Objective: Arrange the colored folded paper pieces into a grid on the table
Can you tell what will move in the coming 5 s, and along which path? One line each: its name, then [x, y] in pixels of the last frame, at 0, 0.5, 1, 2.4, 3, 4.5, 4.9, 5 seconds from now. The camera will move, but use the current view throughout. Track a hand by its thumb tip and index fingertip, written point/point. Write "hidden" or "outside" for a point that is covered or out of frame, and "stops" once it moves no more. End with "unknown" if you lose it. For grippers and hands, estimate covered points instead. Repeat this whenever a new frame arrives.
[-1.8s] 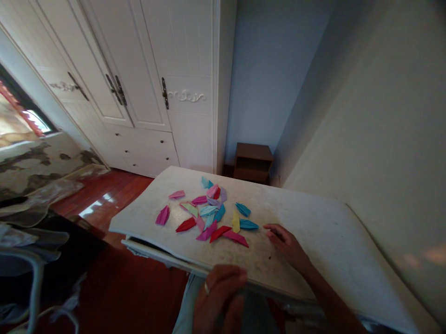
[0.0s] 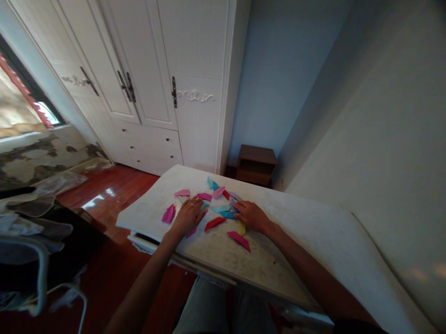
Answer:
magenta folded paper: [239, 240] [239, 240] [242, 241] [237, 238] [244, 236] [333, 213] stops
magenta folded paper: [191, 232] [192, 220] stops
left hand: [205, 211]/[205, 203] [235, 234]/[239, 228] [238, 244]/[241, 233] [227, 228]/[227, 225] [227, 229]/[227, 225] [309, 275]/[309, 271] [303, 268]/[304, 266] [303, 268]/[304, 265]
right hand: [234, 215]/[233, 206] [270, 230]/[267, 220] [278, 241]/[273, 233] [249, 239]/[245, 241] [258, 239]/[253, 239] [345, 212]/[345, 216] unknown

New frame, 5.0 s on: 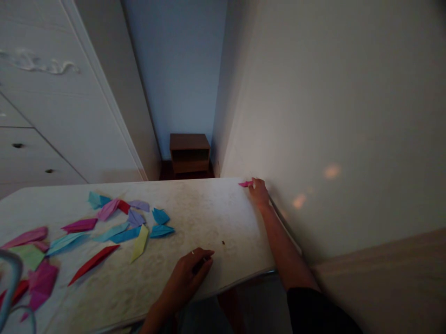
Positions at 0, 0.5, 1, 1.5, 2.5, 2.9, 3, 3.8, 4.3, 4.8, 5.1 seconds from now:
red folded paper: [94, 263] [94, 263] [94, 263] [94, 263] [91, 267] [66, 279] [71, 276] [225, 188] [231, 182] [228, 182] [226, 181]
left hand: [210, 262]/[214, 256] [210, 264]/[214, 257] [211, 268]/[216, 261] [202, 274]/[210, 268] [70, 288]/[90, 271] [40, 296]/[53, 281] [43, 291]/[54, 279] [217, 188]/[216, 186] [225, 180]/[224, 180] [241, 187]/[241, 181] [249, 185]/[249, 182]
right hand: [250, 185]/[251, 179] [239, 187]/[243, 182] [241, 189]/[247, 181] [217, 216]/[214, 213] [201, 232]/[200, 229] [200, 232]/[201, 230] [200, 233]/[200, 231] [209, 239]/[203, 237] stops

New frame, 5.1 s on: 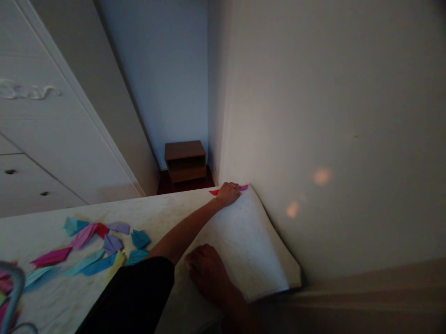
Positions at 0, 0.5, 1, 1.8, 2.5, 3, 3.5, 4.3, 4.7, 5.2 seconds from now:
magenta folded paper: outside outside outside outside outside outside outside [32, 329] [44, 325] [69, 293]
left hand: [240, 193]/[241, 190] [237, 192]/[238, 183] [219, 196]/[217, 192] [220, 194]/[217, 188] [154, 283]/[161, 278] [94, 319]/[111, 308] [86, 322]/[97, 301] [85, 327]/[100, 324] [90, 329]/[101, 330] [74, 329]/[96, 312]
right hand: [190, 267]/[184, 262] [190, 267]/[184, 262] [190, 268]/[183, 263] [190, 268]/[184, 264] [189, 270]/[185, 265] [165, 273]/[167, 266] outside outside [42, 330]/[36, 324] [53, 323]/[65, 298]

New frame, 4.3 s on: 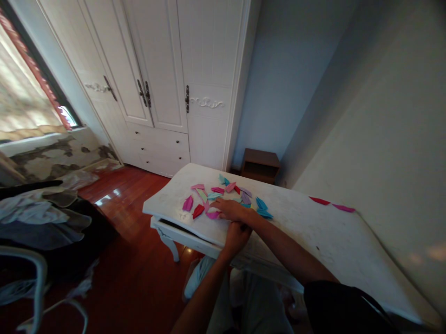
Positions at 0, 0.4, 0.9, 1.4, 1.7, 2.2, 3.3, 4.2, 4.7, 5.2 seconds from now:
magenta folded paper: [213, 215] [216, 217] [248, 205] [322, 206] [338, 215] [338, 212] [346, 212] stops
left hand: [250, 226]/[253, 230] [250, 228]/[252, 233] [251, 222]/[253, 223] [255, 221]/[252, 221] [255, 220]/[249, 220] [253, 220]/[246, 220] [252, 219]/[250, 220] [203, 213]/[200, 208] [209, 207]/[205, 213] [213, 207]/[209, 213]
right hand: [220, 215]/[212, 209] [222, 217]/[219, 213] [252, 212]/[251, 206] [325, 210]/[323, 205] [343, 218]/[339, 214] [341, 217]/[340, 211] [331, 217]/[330, 213] [295, 223]/[292, 221] stops

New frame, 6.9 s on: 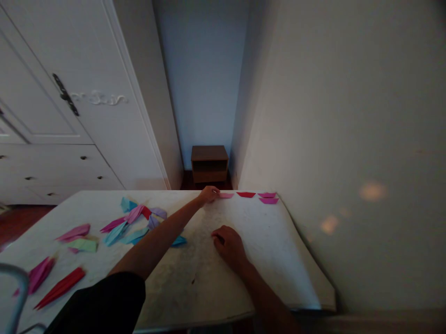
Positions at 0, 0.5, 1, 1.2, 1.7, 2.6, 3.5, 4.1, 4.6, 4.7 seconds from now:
left hand: [219, 195]/[220, 194] [229, 198]/[225, 194] [236, 194]/[232, 190] [246, 201]/[247, 192] [250, 195]/[249, 195] [229, 200]/[230, 192] unknown

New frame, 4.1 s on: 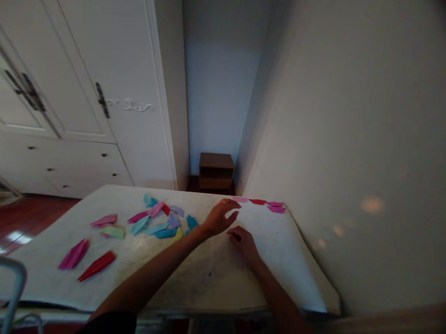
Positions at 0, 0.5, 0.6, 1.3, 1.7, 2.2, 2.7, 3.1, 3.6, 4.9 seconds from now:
yellow folded paper: [178, 235] [178, 235] [178, 235] [175, 248] [168, 250] [229, 213] [258, 209] [257, 212] [257, 207] [257, 211]
left hand: [237, 213]/[241, 208] [181, 266]/[188, 262] [169, 267]/[176, 264] [155, 266]/[162, 261] [158, 267]/[165, 263] [159, 266]/[166, 261] [162, 264]/[166, 259] [164, 262]/[166, 257] [164, 262]/[166, 257] [143, 242]/[147, 239]
right hand: [231, 235]/[227, 234] [229, 235]/[228, 233] [226, 232]/[226, 230] [181, 250]/[167, 251] [169, 257]/[163, 251] [230, 220]/[227, 212] [262, 217]/[259, 210] [256, 220]/[256, 214] [253, 215]/[255, 209] [217, 250]/[222, 255]

